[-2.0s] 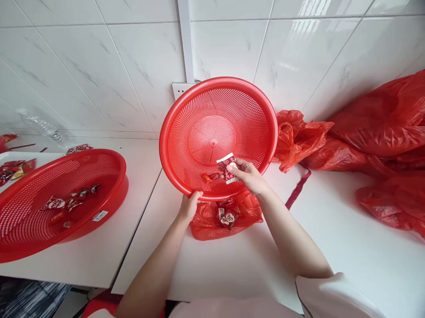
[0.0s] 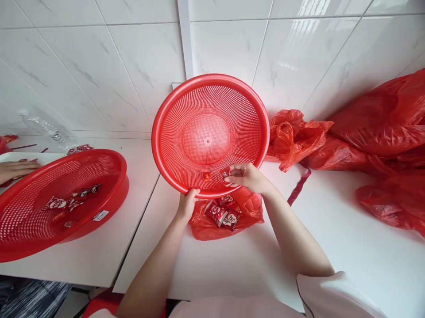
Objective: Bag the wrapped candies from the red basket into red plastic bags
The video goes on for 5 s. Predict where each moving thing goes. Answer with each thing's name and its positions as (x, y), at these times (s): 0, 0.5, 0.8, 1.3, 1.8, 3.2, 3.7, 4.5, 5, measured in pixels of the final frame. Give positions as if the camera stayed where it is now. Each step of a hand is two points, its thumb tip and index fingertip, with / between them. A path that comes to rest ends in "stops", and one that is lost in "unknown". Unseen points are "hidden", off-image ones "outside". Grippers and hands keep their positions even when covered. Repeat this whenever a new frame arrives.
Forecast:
red plastic colander basket: (210, 137) (216, 138) (222, 141) (206, 140) (199, 146) (211, 100) (7, 270) (61, 217) (61, 217)
red plastic colander basket: (59, 203) (59, 203) (59, 203) (59, 203) (59, 203) (144, 161) (164, 157) (190, 153) (190, 153)
dark red wrapped candy: (226, 175) (224, 202) stops
small orange-red wrapped candy: (207, 177) (207, 177) (214, 184) (221, 227) stops
left hand: (199, 189)/(199, 188) (202, 191)/(203, 185) (203, 192)/(205, 189) (198, 188)/(200, 185) (191, 183)/(199, 184) (164, 179)/(145, 177) unknown
right hand: (226, 181)/(226, 176) (218, 184)/(215, 179) (215, 187)/(210, 183) (223, 183)/(218, 188) (232, 176)/(231, 164) (251, 164)/(262, 151) (127, 234)/(131, 214) (168, 244)/(161, 235) (261, 201)/(257, 193)

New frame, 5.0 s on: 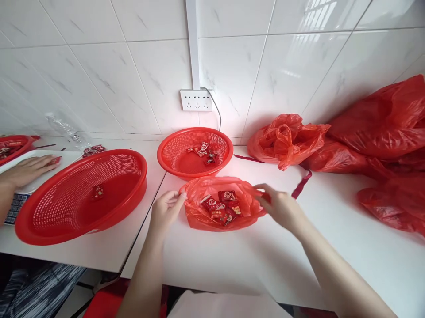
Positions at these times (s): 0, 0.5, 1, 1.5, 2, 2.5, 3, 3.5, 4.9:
red plastic bag: (222, 204) (247, 201) (226, 194) (222, 188) (229, 185) (232, 193) (233, 195) (236, 193) (198, 197)
long dark red ribbon strip: (301, 185) (301, 185) (301, 185) (301, 185) (301, 185) (301, 185) (298, 194) (331, 186) (245, 179)
short dark red ribbon strip: (246, 158) (246, 158) (246, 158) (246, 158) (246, 158) (246, 158) (246, 158) (246, 158) (245, 181)
left hand: (187, 194)/(186, 200) (225, 174)/(219, 139) (228, 168)/(220, 184) (216, 160)/(220, 170) (230, 170)/(227, 186) (231, 173)/(230, 188) (233, 176)/(232, 188) (234, 175)/(234, 187) (222, 176)/(231, 186)
right hand: (259, 196)/(256, 189) (267, 161)/(265, 157) (234, 175)/(226, 170) (257, 165)/(255, 161) (294, 167)/(299, 164) (296, 168)/(299, 167) (296, 169)/(297, 170) (335, 163)/(333, 162) (262, 184)/(261, 187)

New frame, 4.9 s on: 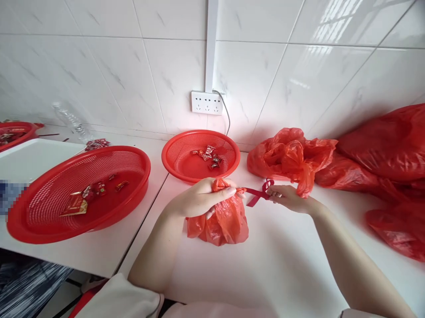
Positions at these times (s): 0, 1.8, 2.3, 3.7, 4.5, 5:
red plastic bag: (219, 216) (237, 218) (234, 220) (225, 226) (225, 235) (225, 237)
long dark red ribbon strip: (260, 193) outside hidden hidden hidden hidden
left hand: (238, 189)/(244, 198) (251, 187)/(241, 196) (253, 192)/(242, 205) (227, 189)/(228, 192) (222, 197)/(222, 206) (228, 212)/(242, 206)
right hand: (271, 196)/(269, 199) outside (285, 202)/(274, 199) (236, 197)/(234, 198) (229, 205)/(229, 206) (247, 218)/(236, 197)

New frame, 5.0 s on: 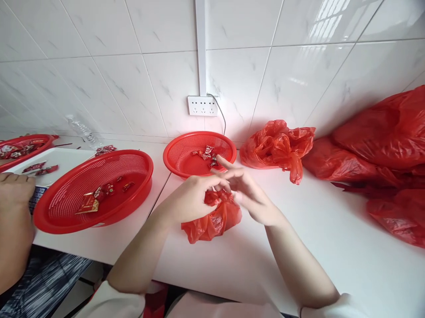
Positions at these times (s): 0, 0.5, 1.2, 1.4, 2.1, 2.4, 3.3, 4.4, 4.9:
red plastic bag: (212, 216) (223, 211) (237, 213) (234, 210) outside hidden hidden hidden hidden
red plastic bag: hidden (286, 148) (286, 148) (286, 148) (286, 148) (286, 148) (282, 139) (323, 157) (293, 184)
left hand: (217, 198)/(229, 192) (209, 183)/(218, 181) (206, 206)/(207, 198) (205, 194)/(206, 191) (209, 200)/(211, 188) (212, 201)/(208, 186) (211, 202)/(208, 190) (284, 149)/(286, 132) unknown
right hand: (230, 198)/(221, 183) (235, 175)/(229, 172) (253, 214)/(244, 194) (236, 216)/(234, 194) outside (404, 163)/(405, 152) (289, 133)/(291, 140) (339, 142)/(327, 141) unknown

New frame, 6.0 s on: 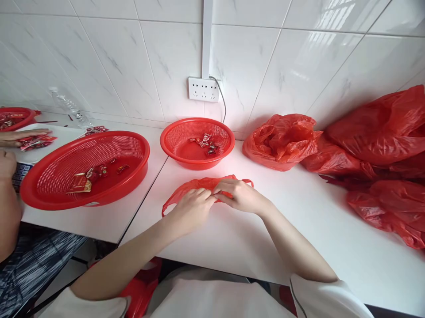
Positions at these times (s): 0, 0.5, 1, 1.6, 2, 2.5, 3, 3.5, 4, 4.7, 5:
red plastic colander basket: (197, 142) (197, 142) (197, 142) (197, 142) (197, 142) (197, 142) (197, 142) (200, 139) (220, 136) (216, 130) (215, 132)
red plastic bag: (206, 189) (210, 181) (205, 183) (216, 189) (221, 202) (220, 202) (214, 194) stops
small dark brown wrapped candy: hidden hidden hidden hidden hidden hidden hidden hidden hidden (218, 172) (214, 182)
left hand: (204, 203)/(213, 204) (207, 192)/(208, 190) (222, 198)/(222, 204) (208, 203)/(203, 191) (204, 209)/(202, 210) (190, 210)/(211, 198) (188, 166)/(191, 173) (189, 169)/(188, 170) (199, 175)/(197, 179) (199, 174)/(197, 177) (199, 174)/(199, 176)
right hand: (219, 195)/(214, 197) (229, 190)/(224, 180) (230, 182)/(233, 187) (246, 180)/(242, 180) unknown

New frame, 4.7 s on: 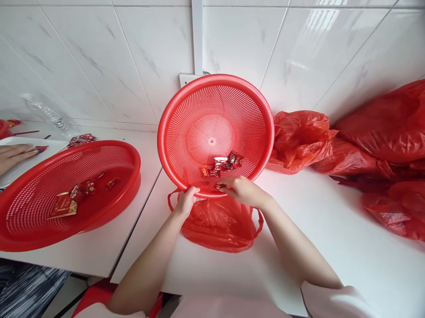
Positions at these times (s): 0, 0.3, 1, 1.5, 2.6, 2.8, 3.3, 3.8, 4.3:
red plastic colander basket: (215, 136) (215, 138) (229, 139) (212, 133) (220, 138) (220, 135) (215, 137) (211, 139) (220, 138)
small dark brown wrapped candy: (220, 186) (218, 200) (221, 227) stops
small orange-red wrapped candy: (205, 171) (205, 171) (219, 178) (211, 224) stops
dark wrapped candy with silver edges: hidden hidden hidden (226, 172) (226, 219) stops
red candy packet with white print: hidden hidden hidden (214, 170) (221, 175) (223, 179) (221, 195) (224, 196) (214, 214)
left hand: (199, 188)/(197, 193) (198, 188)/(200, 190) (207, 193)/(210, 193) (198, 189)/(198, 190) (203, 191)/(199, 197) (202, 190)/(199, 196) (200, 188)/(205, 187) (199, 187)/(201, 188) (200, 189)/(198, 193)
right hand: (222, 189)/(215, 188) (221, 202)/(212, 203) (221, 184)/(214, 181) (224, 180)/(218, 173) (222, 182)/(216, 175) (223, 175)/(218, 171) (221, 189)/(214, 190) (223, 190)/(221, 191) (231, 174)/(225, 174)

